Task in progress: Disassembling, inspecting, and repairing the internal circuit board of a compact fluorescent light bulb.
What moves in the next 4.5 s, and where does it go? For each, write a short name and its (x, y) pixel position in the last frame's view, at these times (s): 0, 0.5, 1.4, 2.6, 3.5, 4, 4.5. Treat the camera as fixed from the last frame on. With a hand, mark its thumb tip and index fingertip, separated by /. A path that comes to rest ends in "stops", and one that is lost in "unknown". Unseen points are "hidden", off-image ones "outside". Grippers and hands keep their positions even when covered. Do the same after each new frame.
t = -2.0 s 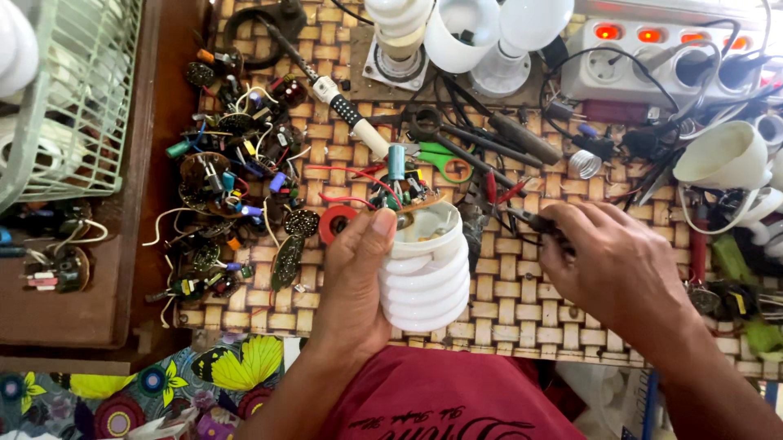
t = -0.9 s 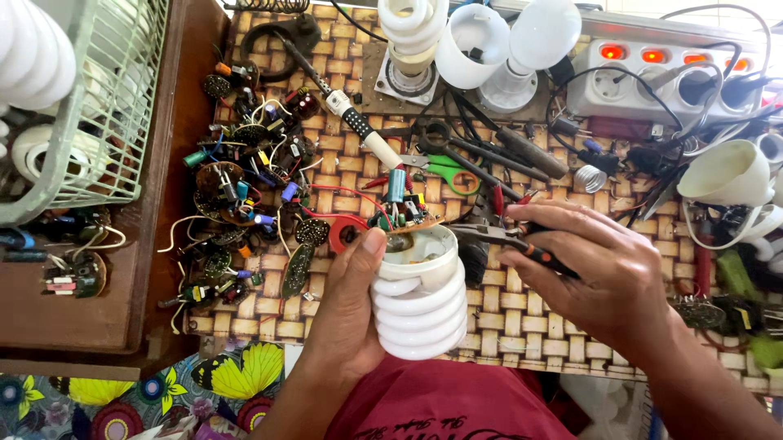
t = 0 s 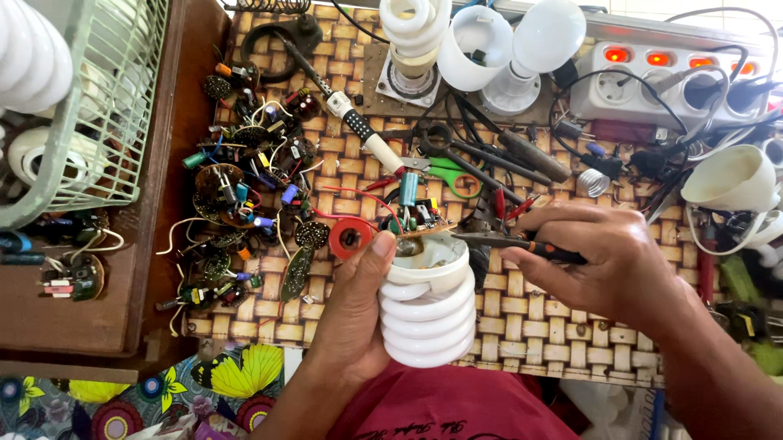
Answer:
needle-nose pliers with black and orange handles: (524, 246) (525, 241) (523, 239) (527, 236) (522, 232) stops
left hand: (390, 238)/(438, 237) (397, 240)/(431, 249) (401, 239)/(431, 248) (402, 236)/(433, 245) (398, 232)/(436, 237) (398, 224)/(435, 233) (404, 228)/(428, 238)
right hand: (510, 261)/(544, 258) (510, 259)/(545, 248) (513, 253)/(539, 247) (514, 251)/(538, 245) (510, 244)/(530, 239) (508, 243)/(517, 227) (507, 243)/(512, 228)

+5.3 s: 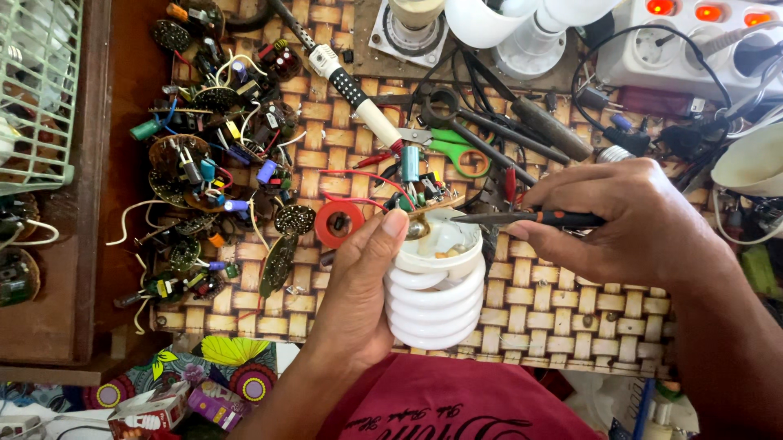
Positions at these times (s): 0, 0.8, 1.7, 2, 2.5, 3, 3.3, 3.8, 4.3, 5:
left hand: (401, 218)/(430, 226) (401, 219)/(428, 229) (406, 220)/(445, 218) (405, 222)/(442, 222) (405, 228)/(429, 225) (408, 225)/(432, 229) (409, 226)/(420, 237) (407, 222)/(449, 222) stops
right hand: (518, 233)/(530, 216) (516, 241)/(528, 222) (520, 239)/(532, 226) (520, 240)/(532, 228) (522, 240)/(539, 229) (521, 241)/(552, 240) (522, 242)/(543, 236) (521, 244)/(542, 236) (523, 245)/(533, 228) (520, 245)/(531, 228)

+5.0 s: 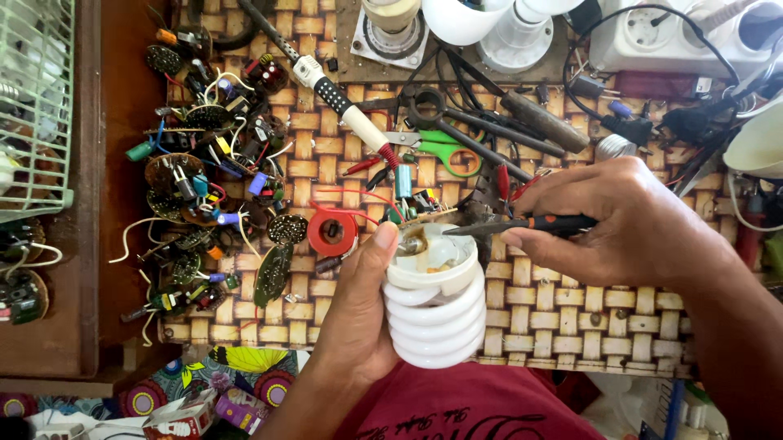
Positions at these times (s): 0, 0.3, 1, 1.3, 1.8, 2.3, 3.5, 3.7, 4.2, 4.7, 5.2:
white spiral fluorescent bulb with exposed circuit board: (434, 286) (430, 292) (407, 286) (402, 297) (397, 290) (393, 285) (390, 280) (391, 276) (392, 266) stops
needle-nose pliers with black and orange handles: (524, 225) (518, 235) (502, 252) (494, 263) (487, 260) (485, 255) (475, 248) (477, 243) (475, 238) (480, 234) (481, 235)
left hand: (392, 229)/(437, 229) (394, 255)/(403, 243) (403, 301)/(373, 236) (406, 316)/(360, 249) (391, 305)/(349, 237) (370, 281)/(347, 224) (368, 257)/(337, 205) (371, 252)/(335, 200) (386, 234)/(357, 185) stops
right hand: (509, 245)/(521, 227) (507, 253)/(529, 238) (485, 263)/(518, 254) (482, 273)/(515, 264) (475, 271)/(510, 265) (473, 269)/(509, 260) (465, 256)/(493, 258) (467, 250)/(494, 256) (461, 246)/(485, 254) (465, 241)/(490, 252) (463, 240)/(493, 246)

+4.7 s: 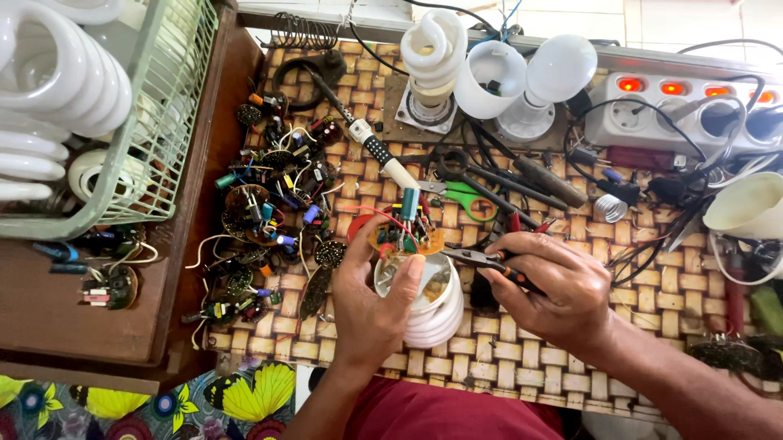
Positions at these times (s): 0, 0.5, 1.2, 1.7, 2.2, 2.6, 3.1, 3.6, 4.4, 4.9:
white spiral fluorescent bulb with exposed circuit board: (423, 287) (422, 288) (420, 286) (420, 279) (415, 295) (430, 314) (437, 317) (433, 292) (425, 277) (426, 278)
needle-nose pliers with black and orange handles: (499, 264) (500, 265) (501, 259) (502, 253) (509, 256) (517, 272) (517, 270) (499, 243) (499, 231) (498, 224)
left hand: (418, 259)/(395, 217) (420, 259)/(396, 218) (417, 257)/(396, 213) (417, 251)/(397, 207) (404, 256)/(400, 219) (419, 263)/(422, 269) (418, 263)/(404, 283) (407, 252)/(408, 276) (450, 294)/(395, 223) (452, 304)/(403, 227)
right hand: (488, 268)/(508, 280) (486, 267)/(510, 276) (491, 264)/(516, 275) (492, 258)/(506, 260) (497, 264)/(507, 273) (499, 279)/(519, 287) (508, 276)/(534, 283) (475, 311)/(496, 287) (469, 359)/(446, 214) (435, 346)/(443, 238)

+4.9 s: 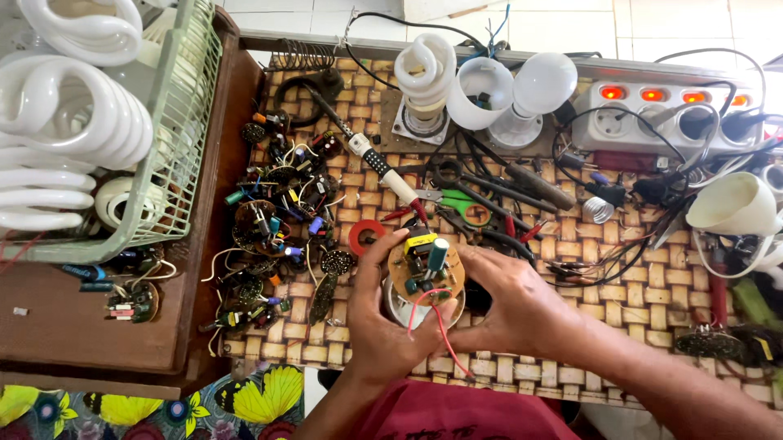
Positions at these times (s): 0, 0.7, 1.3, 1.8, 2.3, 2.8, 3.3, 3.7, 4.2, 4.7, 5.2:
white spiral fluorescent bulb with exposed circuit board: (425, 282) (426, 295) (426, 290) (430, 287) (428, 284) (428, 285) (429, 286) (431, 286) (430, 289) (430, 292) (436, 297)
left hand: (449, 306)/(402, 235) (428, 309)/(412, 265) (386, 270)/(372, 237) (401, 257)/(397, 228) (394, 254)/(406, 248) (390, 254)/(408, 249) (395, 262)/(405, 235) (407, 276)/(389, 230) (433, 303)/(405, 241) (437, 311)/(410, 250) (454, 330)/(423, 253)
right hand: (436, 344)/(439, 244) (436, 361)/(437, 258) (464, 266)/(444, 246) (436, 253)/(428, 256) (430, 257)/(432, 264) (432, 253)/(439, 263) (432, 256)/(442, 264) (430, 254)/(444, 265) (459, 269)/(457, 273) (468, 326)/(462, 262) (463, 347)/(452, 269)

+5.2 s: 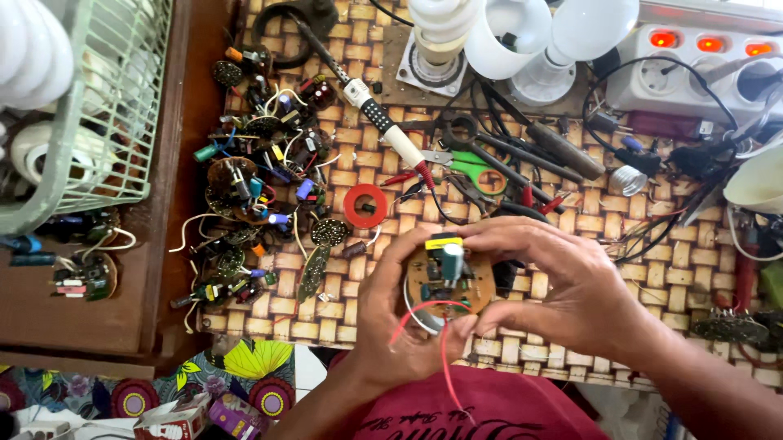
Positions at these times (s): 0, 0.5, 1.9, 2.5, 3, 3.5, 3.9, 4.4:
white spiral fluorescent bulb with exposed circuit board: (448, 281) (468, 286) (462, 243) (476, 285) (450, 274) (448, 279) (448, 273) (449, 271)
left hand: (470, 321)/(434, 228) (502, 340)/(460, 235) (428, 293)/(417, 230) (469, 334)/(435, 216) (454, 322)/(427, 224) (472, 333)/(443, 237) (469, 315)/(444, 227) (459, 304)/(438, 224)
right hand: (477, 339)/(468, 248) (513, 317)/(495, 254) (478, 296)/(451, 188) (522, 330)/(460, 210) (484, 290)/(442, 218) (486, 318)/(471, 233) (482, 314)/(471, 231) (480, 318)/(470, 232)

